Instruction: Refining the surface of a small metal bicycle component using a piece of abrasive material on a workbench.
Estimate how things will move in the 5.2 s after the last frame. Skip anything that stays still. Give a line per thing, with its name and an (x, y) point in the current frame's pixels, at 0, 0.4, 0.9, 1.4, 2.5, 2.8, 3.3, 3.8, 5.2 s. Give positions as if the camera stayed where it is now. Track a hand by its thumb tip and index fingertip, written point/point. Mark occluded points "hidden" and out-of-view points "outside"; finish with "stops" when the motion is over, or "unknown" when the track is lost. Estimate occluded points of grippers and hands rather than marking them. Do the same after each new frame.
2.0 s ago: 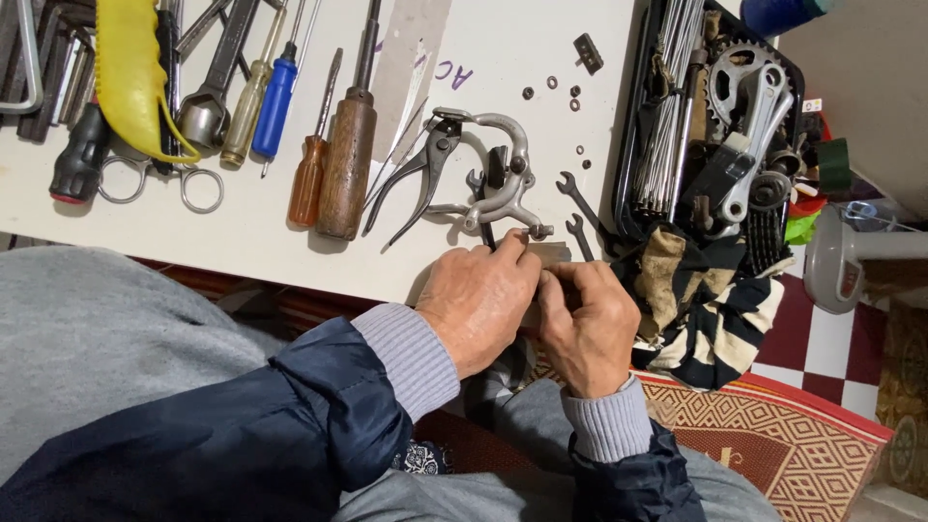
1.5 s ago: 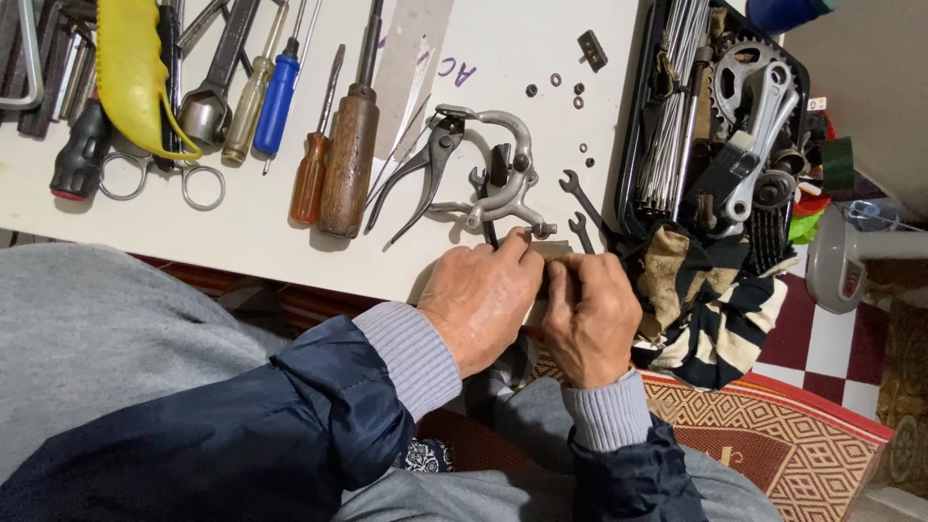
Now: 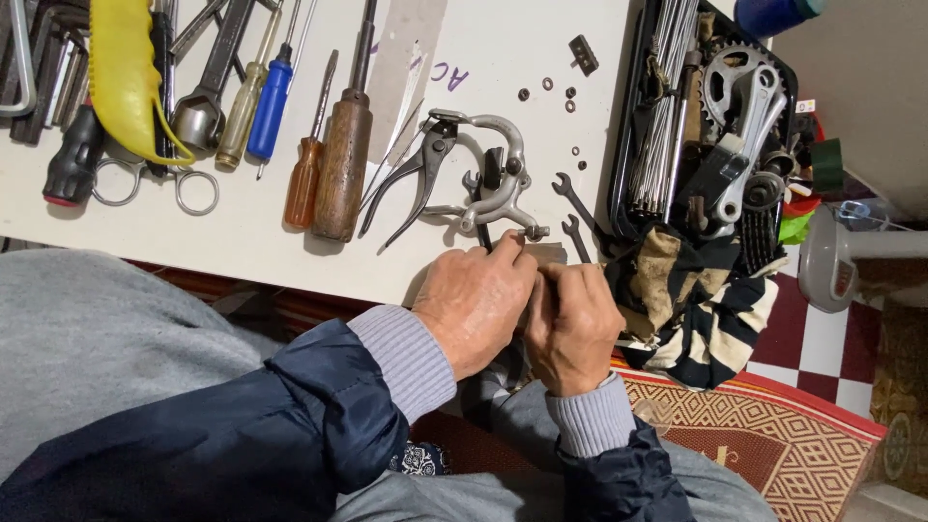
right hand: (543, 267)/(541, 267) (553, 260)/(552, 260) (552, 261)/(554, 261) (551, 262)/(556, 256) (552, 264)/(543, 264) (548, 261)/(546, 262) (543, 263)/(545, 261) (547, 263)/(546, 261) (551, 260)/(550, 255)

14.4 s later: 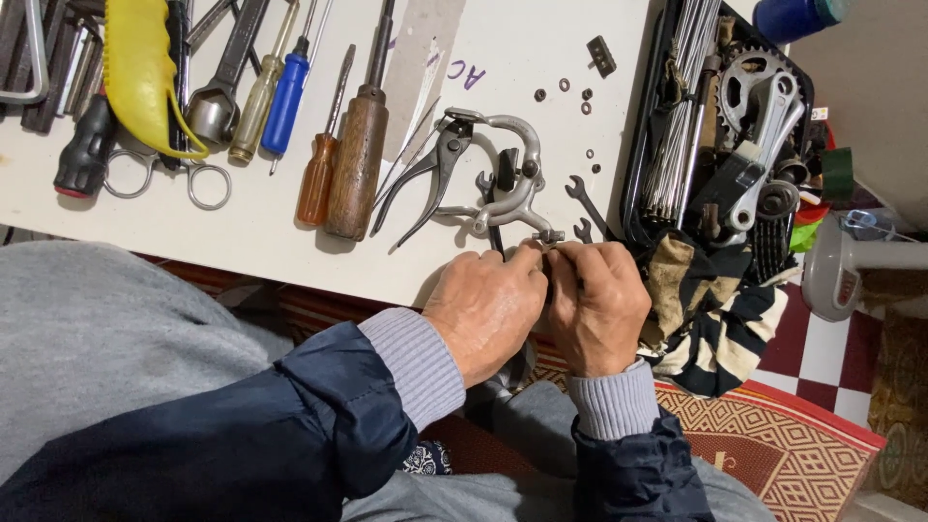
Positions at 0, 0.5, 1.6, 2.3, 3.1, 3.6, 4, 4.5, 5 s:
piece of brown sandpaper: (547, 252) (552, 263) (547, 259) (571, 259) (588, 270) (607, 276) (583, 277) (597, 277) (583, 286)
small metal bicycle part: hidden (585, 274) (569, 289) (584, 296) (605, 308) (600, 306) hidden hidden hidden
left hand: (515, 291)/(515, 287) (510, 296)/(512, 288) (559, 297)/(555, 288) (572, 300)/(575, 288) (587, 310)/(592, 303) (585, 311)/(586, 314) (570, 304)/(567, 316) (572, 307)/(573, 318) (566, 311)/(569, 325)
right hand: (557, 251)/(555, 253) (597, 269)/(585, 263) (547, 290)/(570, 264) (569, 294)/(563, 291) (609, 323)/(609, 288) (626, 321)/(631, 302) (599, 335)/(607, 297) (603, 323)/(617, 280) (598, 320)/(592, 303)

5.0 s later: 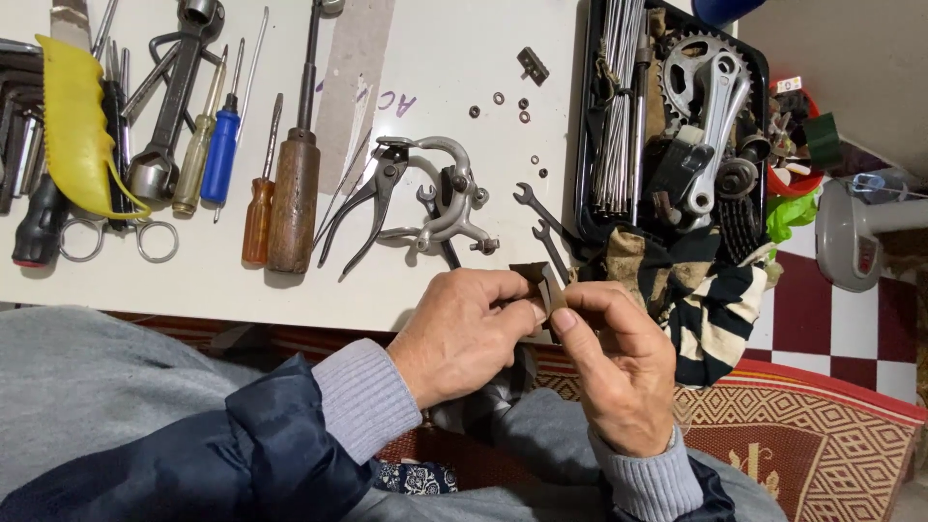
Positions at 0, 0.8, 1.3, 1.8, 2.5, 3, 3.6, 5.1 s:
left hand: (528, 316)/(536, 329) (538, 334)/(531, 347) (525, 324)/(534, 337) (546, 314)/(541, 342) (537, 321)/(535, 342) (534, 321)/(524, 329) (529, 329)/(520, 334) (531, 320)/(516, 335)
right hand: (561, 320)/(554, 304) (559, 331)/(550, 314) (567, 332)/(571, 317) (578, 326)/(578, 303) (557, 336)/(552, 316) (560, 335)/(555, 313) (555, 327)/(546, 310) (559, 333)/(555, 307)

